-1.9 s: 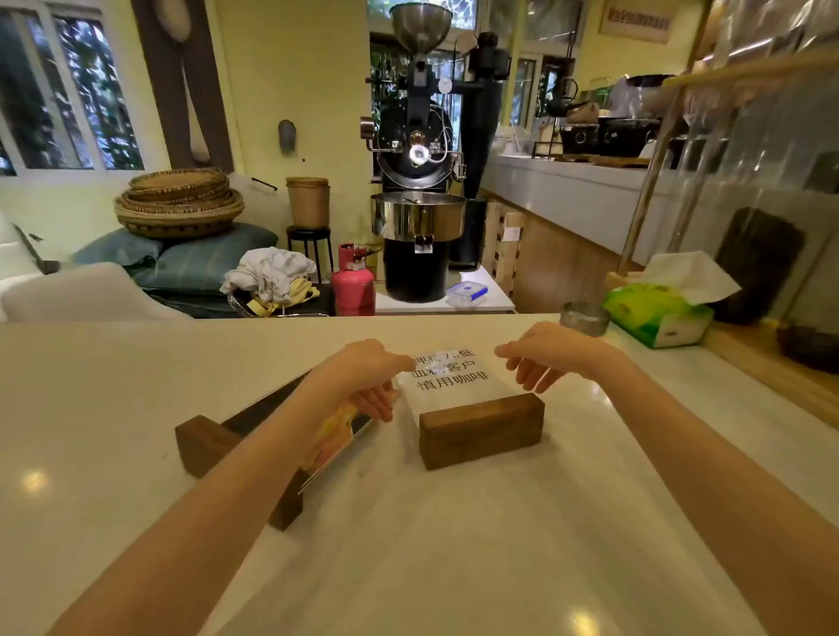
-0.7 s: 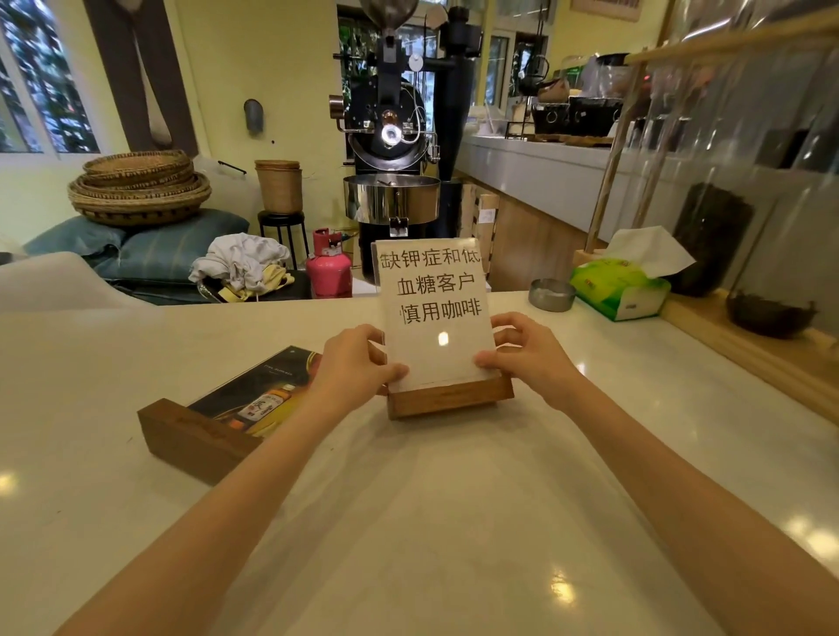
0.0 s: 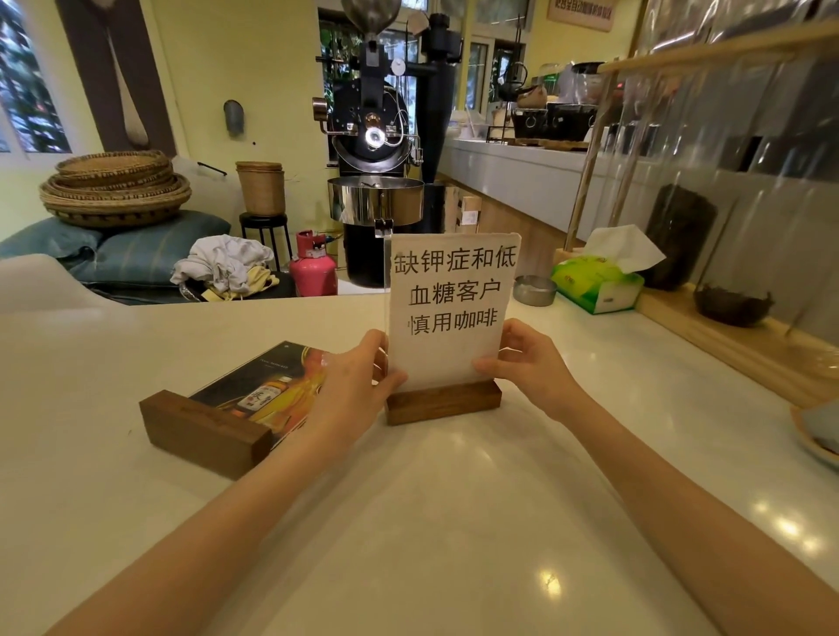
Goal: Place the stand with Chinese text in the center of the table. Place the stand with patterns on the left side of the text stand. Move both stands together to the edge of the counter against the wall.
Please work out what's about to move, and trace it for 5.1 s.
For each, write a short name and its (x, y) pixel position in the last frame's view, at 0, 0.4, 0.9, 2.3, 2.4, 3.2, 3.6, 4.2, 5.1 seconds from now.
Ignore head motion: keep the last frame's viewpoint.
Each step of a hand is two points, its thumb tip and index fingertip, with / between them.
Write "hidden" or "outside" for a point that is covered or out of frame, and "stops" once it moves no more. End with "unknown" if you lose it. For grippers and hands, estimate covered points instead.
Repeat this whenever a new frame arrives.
white Chinese text sign with wooden base: (448, 330) (450, 333) (450, 328) (450, 328) (450, 328) (450, 328) (450, 328) (455, 332) (595, 327)
black and orange patterned sign with wooden base: (253, 403) (253, 403) (253, 403) (272, 334) (273, 331) (270, 340) (271, 340) (278, 333) (468, 290)
left hand: (405, 368)/(392, 349) (406, 368)/(396, 354) (309, 314)/(314, 334) (252, 341)/(240, 303) (255, 340)/(242, 299) (285, 367)/(238, 311) (314, 379)/(224, 301) (314, 371)/(229, 300) (473, 333)/(416, 267)
right hand: (472, 360)/(478, 333) (471, 365)/(486, 332) (377, 392)/(380, 405) (307, 365)/(324, 340) (313, 364)/(327, 339) (320, 377)/(337, 338) (464, 352)/(474, 340) (473, 352)/(470, 316) (624, 349)/(618, 319)

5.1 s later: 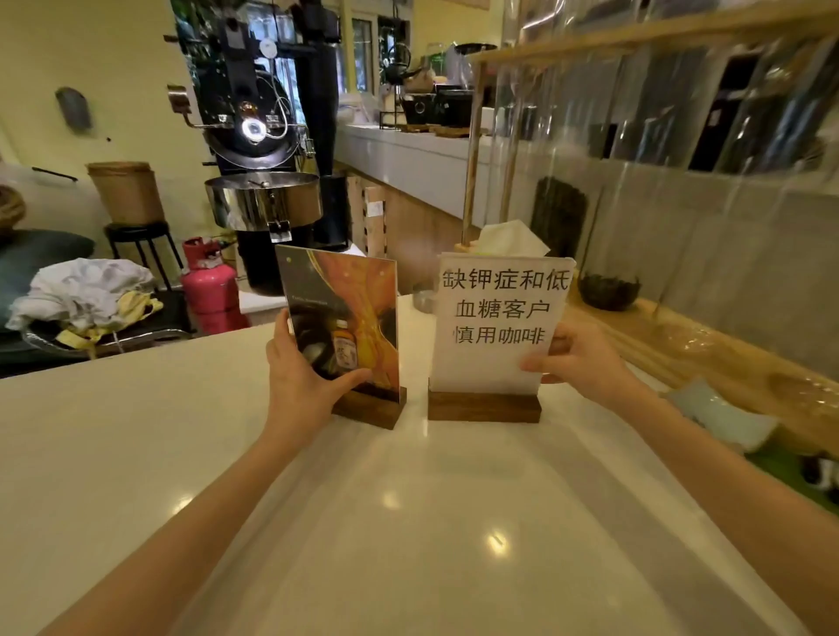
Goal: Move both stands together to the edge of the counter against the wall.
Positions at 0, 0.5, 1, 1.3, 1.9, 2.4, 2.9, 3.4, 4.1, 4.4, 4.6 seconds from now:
white Chinese text sign with wooden base: (496, 340) (575, 320) (624, 314) (637, 315) (641, 317) (646, 319) stops
black and orange patterned sign with wooden base: (349, 334) (459, 300) (524, 283) (543, 278) (560, 271) (567, 273) (574, 268) (561, 267) (574, 264) stops
left hand: (369, 369)/(295, 303) (474, 332)/(417, 271) (533, 315)/(484, 253) (549, 303)/(505, 245) (571, 298)/(530, 248) (583, 302)/(549, 249) (548, 299)/(548, 286) (544, 327)/(547, 317) (557, 324)/(554, 311) (561, 327)/(555, 309) (562, 329)/(559, 316)
right hand: (522, 364)/(514, 332) (599, 343)/(600, 320) (649, 338)/(651, 315) (660, 336)/(668, 319) (667, 333)/(676, 319) (674, 309)/(689, 280) (615, 206)/(611, 190) (576, 222)/(580, 226) (586, 220)/(586, 220) stops

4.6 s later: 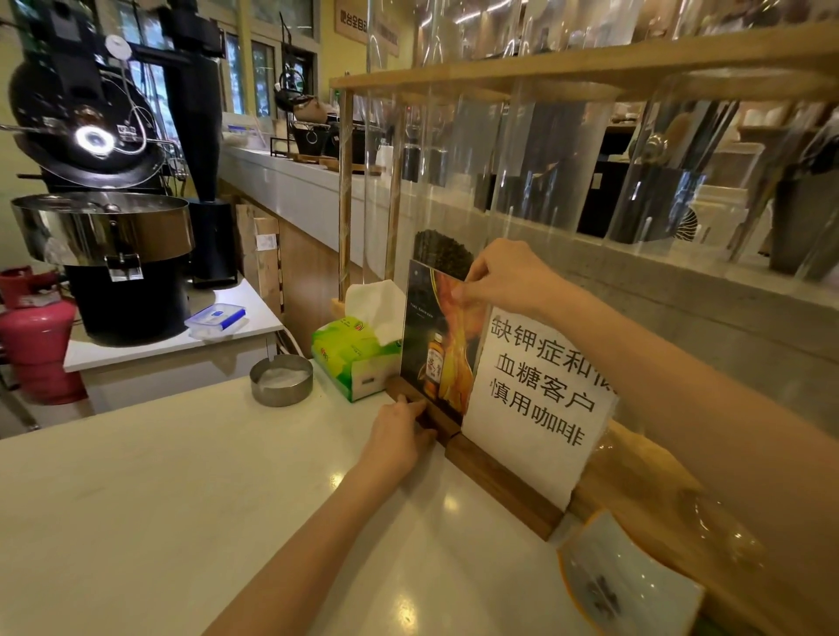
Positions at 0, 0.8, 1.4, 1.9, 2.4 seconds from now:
left hand: (434, 428)/(432, 407) (480, 462)/(479, 434) (480, 459)/(478, 429) (479, 461)/(477, 428) (483, 468)/(478, 435)
right hand: (450, 291)/(460, 293) (535, 328)/(539, 329) (541, 324)/(541, 328) (542, 325)/(540, 329) (533, 332)/(539, 330)

